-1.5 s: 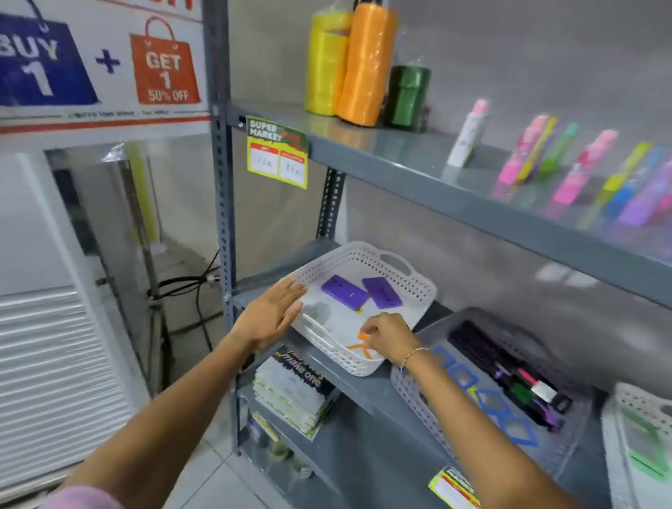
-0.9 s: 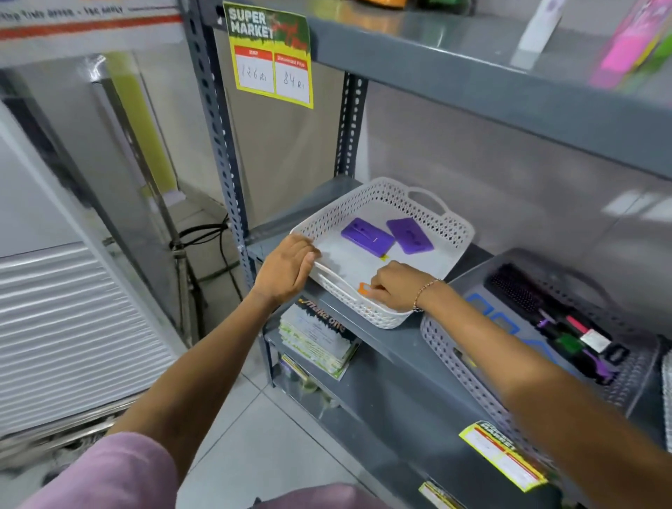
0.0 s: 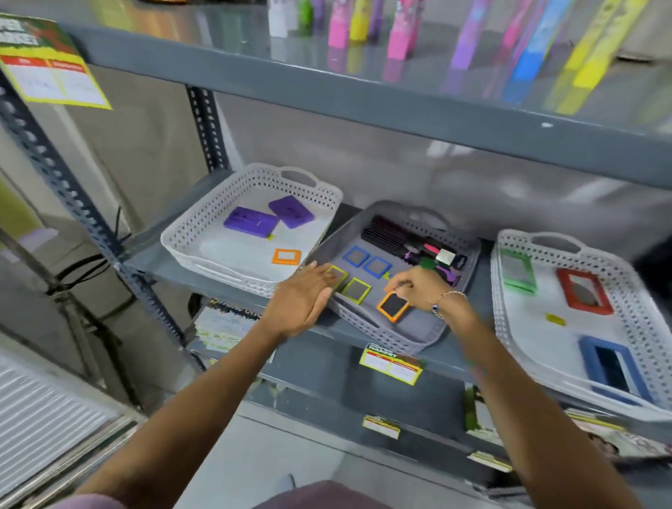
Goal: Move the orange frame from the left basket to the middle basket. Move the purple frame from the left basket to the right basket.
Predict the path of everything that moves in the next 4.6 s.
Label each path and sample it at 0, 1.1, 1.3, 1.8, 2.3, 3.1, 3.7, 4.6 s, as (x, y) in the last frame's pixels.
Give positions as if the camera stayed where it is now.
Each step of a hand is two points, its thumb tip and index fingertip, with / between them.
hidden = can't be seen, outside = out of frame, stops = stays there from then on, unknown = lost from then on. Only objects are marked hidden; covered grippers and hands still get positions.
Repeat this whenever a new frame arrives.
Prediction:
small orange frame: (287, 256) (287, 256) (287, 256) (258, 248) (290, 226) (412, 323) stops
left hand: (330, 283)/(336, 277) (263, 241)/(270, 233) (208, 233)/(212, 231) (187, 239)/(199, 248) (190, 233)/(205, 235) (331, 279)/(336, 278) (330, 280)/(333, 284) (187, 234)/(196, 244)
right hand: (402, 290)/(383, 294) (305, 234)/(300, 236) (286, 255)/(287, 246) (272, 241)/(275, 248) (296, 220)/(287, 219) (413, 317)/(414, 314) (423, 308)/(421, 298) (243, 222)/(253, 217)

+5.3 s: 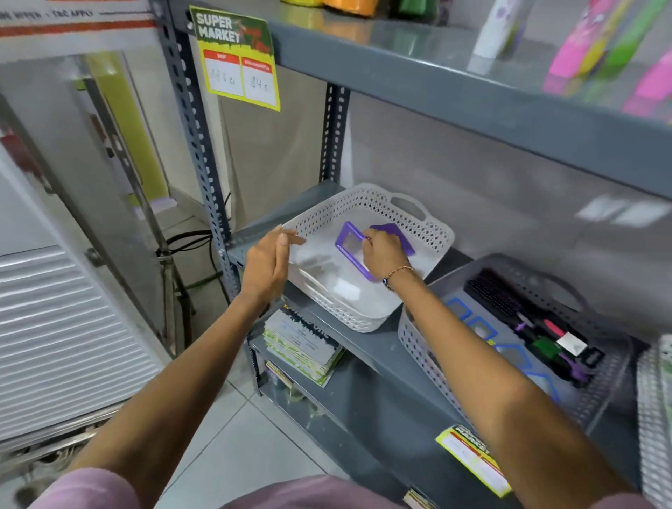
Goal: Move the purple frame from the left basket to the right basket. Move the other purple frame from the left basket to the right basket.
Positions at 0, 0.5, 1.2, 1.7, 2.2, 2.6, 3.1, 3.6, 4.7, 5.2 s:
purple frame: (356, 250) (589, 327) outside outside outside stops
purple frame: (395, 237) (395, 237) (395, 237) (395, 237) (395, 237) (386, 236) (385, 232) (397, 230) outside outside
left hand: (282, 231)/(301, 241) (535, 396)/(528, 379) (555, 446)/(532, 432) (571, 460)/(557, 433) (379, 289)/(378, 278) (282, 245)/(288, 241) (290, 249)/(295, 260) (312, 238)/(324, 244) (563, 452)/(541, 432) (559, 451)/(545, 435)
right hand: (372, 241)/(369, 242) (628, 342)/(606, 348) outside outside (515, 290)/(514, 283) (398, 246)/(401, 238) (384, 246)/(392, 237) (411, 233)/(404, 233) outside outside

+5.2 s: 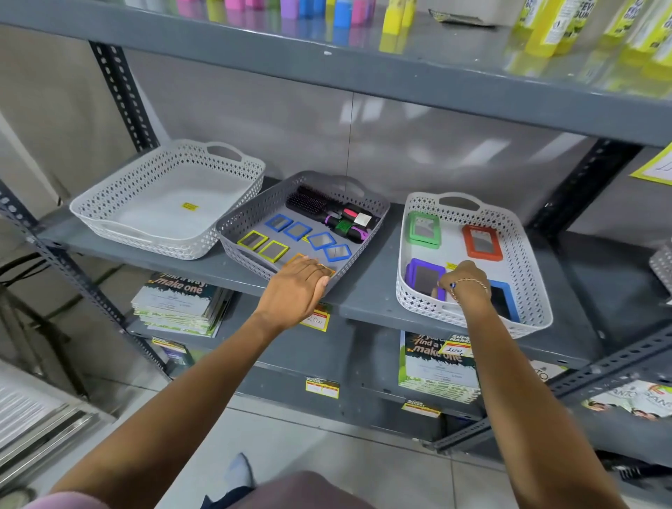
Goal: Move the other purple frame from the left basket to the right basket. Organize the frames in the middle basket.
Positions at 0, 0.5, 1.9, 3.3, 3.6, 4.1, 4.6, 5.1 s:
small blue frame: (321, 240) (321, 240) (321, 240) (303, 234) (300, 235) (283, 230) stops
gray plastic basket: (304, 230) (304, 230) (304, 230) (304, 230) (304, 230) (304, 230) (303, 233) (319, 234)
left hand: (321, 273)/(324, 272) (322, 274)/(325, 272) (244, 227)/(253, 233) (234, 235)/(242, 245) (234, 234)/(243, 245) (224, 237)/(243, 230) (210, 223)/(228, 225) (238, 247)/(248, 246)
right hand: (446, 281)/(451, 281) (402, 284)/(442, 267) (348, 219)/(362, 220) (310, 238)/(325, 241) (329, 240)/(323, 242) (330, 207)/(335, 200) (351, 250)/(363, 247) (374, 239)/(381, 242)

